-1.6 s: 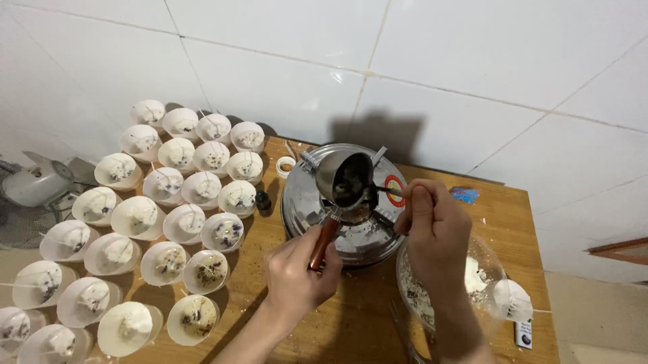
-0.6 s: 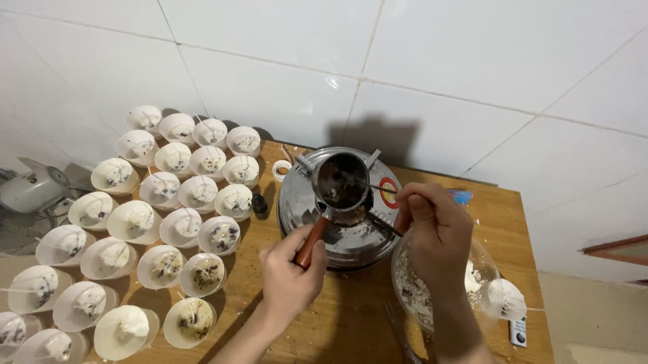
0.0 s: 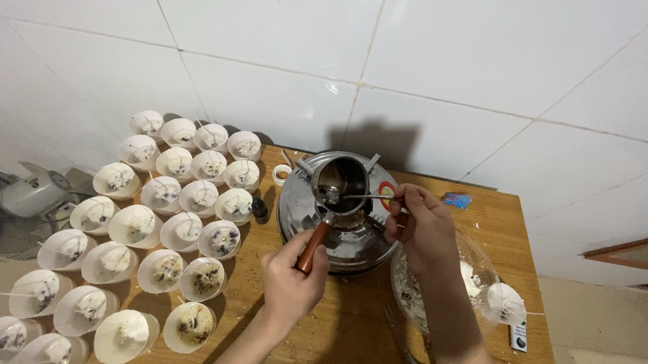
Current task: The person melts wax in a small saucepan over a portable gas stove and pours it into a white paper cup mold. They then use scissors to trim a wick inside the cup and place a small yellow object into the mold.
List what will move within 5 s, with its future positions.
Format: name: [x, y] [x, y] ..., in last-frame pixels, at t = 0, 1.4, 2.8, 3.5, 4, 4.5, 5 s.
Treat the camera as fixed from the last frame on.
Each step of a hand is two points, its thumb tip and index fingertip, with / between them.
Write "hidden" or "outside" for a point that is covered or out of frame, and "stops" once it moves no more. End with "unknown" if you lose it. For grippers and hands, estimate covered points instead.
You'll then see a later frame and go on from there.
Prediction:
small steel saucepan with wooden handle: [340, 186] [344, 188] [347, 191] [348, 193] [351, 195] [357, 198] [355, 198]
metal spoon: [367, 196] [378, 200] [378, 209] [376, 210] [379, 212] [387, 205] [387, 208]
right hand: [408, 187]/[395, 197] [413, 193]/[392, 199] [397, 207]/[383, 213] [395, 206]/[380, 212] [398, 210]/[387, 220] [406, 204]/[398, 209] [404, 205]/[392, 211]

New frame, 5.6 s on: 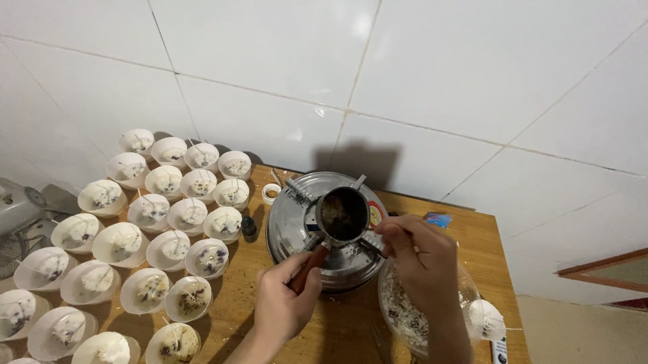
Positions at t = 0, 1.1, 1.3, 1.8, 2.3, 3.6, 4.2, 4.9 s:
small steel saucepan with wooden handle: [342, 215] [334, 211] [335, 210] [335, 211] [334, 208] [335, 210] [336, 216] [308, 341]
metal spoon: [371, 229] [364, 220] [360, 217] [371, 210] [364, 210] [368, 224] [369, 224] [314, 335]
left hand: [313, 270]/[324, 261] [315, 272]/[314, 258] [314, 274]/[314, 256] [315, 274]/[313, 259] [310, 269]/[319, 262] [310, 271]/[321, 263] [306, 273]/[319, 267] outside
right hand: [387, 225]/[377, 233] [403, 206]/[389, 219] [401, 206]/[386, 216] [404, 219]/[389, 225] [412, 204]/[393, 212] [395, 226]/[381, 238] [387, 236]/[380, 237] [320, 322]/[323, 325]

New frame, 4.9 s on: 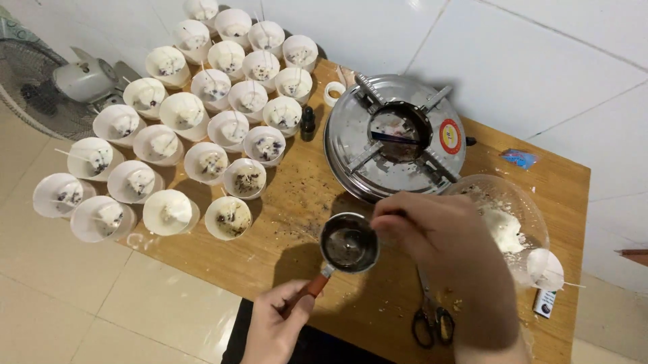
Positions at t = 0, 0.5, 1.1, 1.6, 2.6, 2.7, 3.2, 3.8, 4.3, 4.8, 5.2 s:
small steel saucepan with wooden handle: [348, 243] [347, 243] [348, 240] [343, 238] [343, 236] [343, 235] [343, 236] [339, 234] [340, 230] stops
metal spoon: [362, 233] [359, 239] [369, 262] [369, 262] [368, 245] [370, 247] [365, 252] [365, 244] [365, 242] [372, 223] [365, 244]
left hand: [313, 296]/[325, 294] [310, 290]/[324, 280] [309, 280]/[304, 267] [305, 289]/[299, 266] [312, 284]/[311, 268] [311, 285]/[310, 267] [310, 283]/[311, 271] stops
right hand: [375, 219]/[376, 223] [369, 242]/[373, 243] [417, 284]/[407, 266] [423, 275]/[424, 251] [400, 266]/[392, 251] [388, 263]/[383, 246] [394, 264]/[382, 259] [391, 256]/[379, 252] [396, 252]/[382, 249] [406, 250]/[394, 245] [399, 260]/[380, 255]

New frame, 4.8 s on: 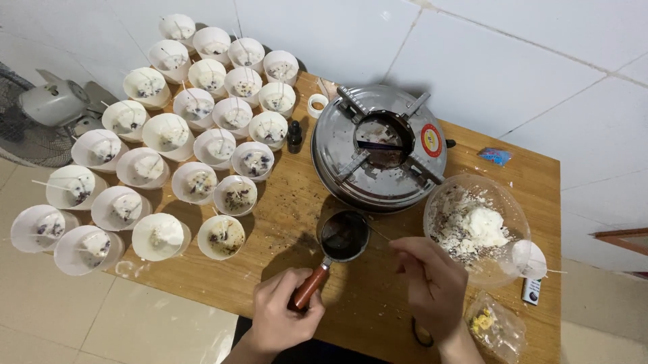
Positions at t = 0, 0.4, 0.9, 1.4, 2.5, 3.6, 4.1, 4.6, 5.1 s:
small steel saucepan with wooden handle: [343, 236] [343, 237] [342, 235] [333, 244] [317, 234] [302, 216] stops
metal spoon: [375, 231] [369, 252] [369, 248] [356, 250] [334, 228] stops
empty white cup mold: [161, 237] [161, 237] [161, 237] [161, 237] [161, 237] [161, 237] [151, 247] [360, 297] [378, 260]
left hand: [314, 291]/[312, 279] [311, 293]/[310, 283] [310, 290]/[308, 278] [304, 299]/[302, 291] [297, 289]/[289, 293] [186, 266]/[155, 248] [169, 255]/[164, 266] [366, 327]/[355, 306] [382, 315]/[374, 279]
right hand: [407, 252]/[394, 248] [400, 262]/[381, 259] [402, 257]/[382, 255] [376, 259]/[370, 251] [460, 307]/[433, 303] [362, 310]/[354, 299] [389, 312]/[389, 297] [497, 295]/[492, 263] [522, 224]/[504, 235]

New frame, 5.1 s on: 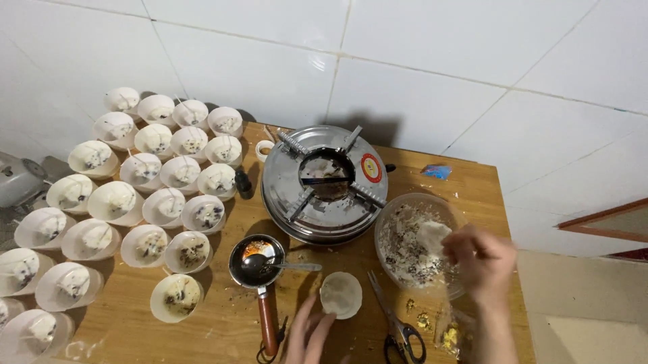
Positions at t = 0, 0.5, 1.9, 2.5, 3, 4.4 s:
clear plastic bowl of wax flakes: [424, 244] [425, 246] [487, 205] [468, 207] stops
white cup with wax and wick: [478, 267] [478, 267] [478, 267] [478, 267] [463, 269] [442, 263]
left hand: [349, 351]/[337, 314] [326, 354]/[328, 335] [327, 352]/[328, 343] [331, 355]/[328, 344] [326, 352]/[327, 338] [328, 350]/[330, 332]
right hand: [461, 235]/[446, 248] [466, 239]/[466, 218] [521, 207]/[518, 204] [527, 246]/[517, 239] [494, 267]/[478, 263] [455, 273]/[454, 268]

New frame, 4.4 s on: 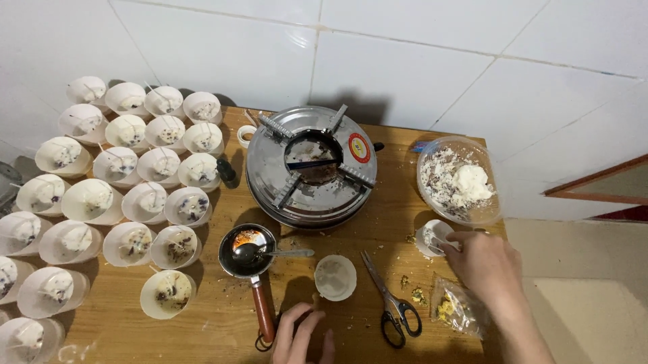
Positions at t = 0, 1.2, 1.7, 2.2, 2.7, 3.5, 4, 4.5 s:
short white candle wick: hidden [371, 316] [339, 277] stops
left hand: [326, 331]/[326, 314] [353, 317]/[353, 307] [340, 308]/[316, 281] [337, 307]/[320, 270] [339, 304]/[320, 272] [341, 308]/[320, 273] [336, 312]/[319, 282] [241, 315]/[230, 305]
right hand: [447, 247]/[446, 242] [362, 320]/[362, 317] [336, 280]/[330, 269] [330, 275]/[333, 276] [334, 277]/[331, 273] [336, 279]/[335, 279] [345, 284]/[344, 275] [338, 281]/[330, 266]

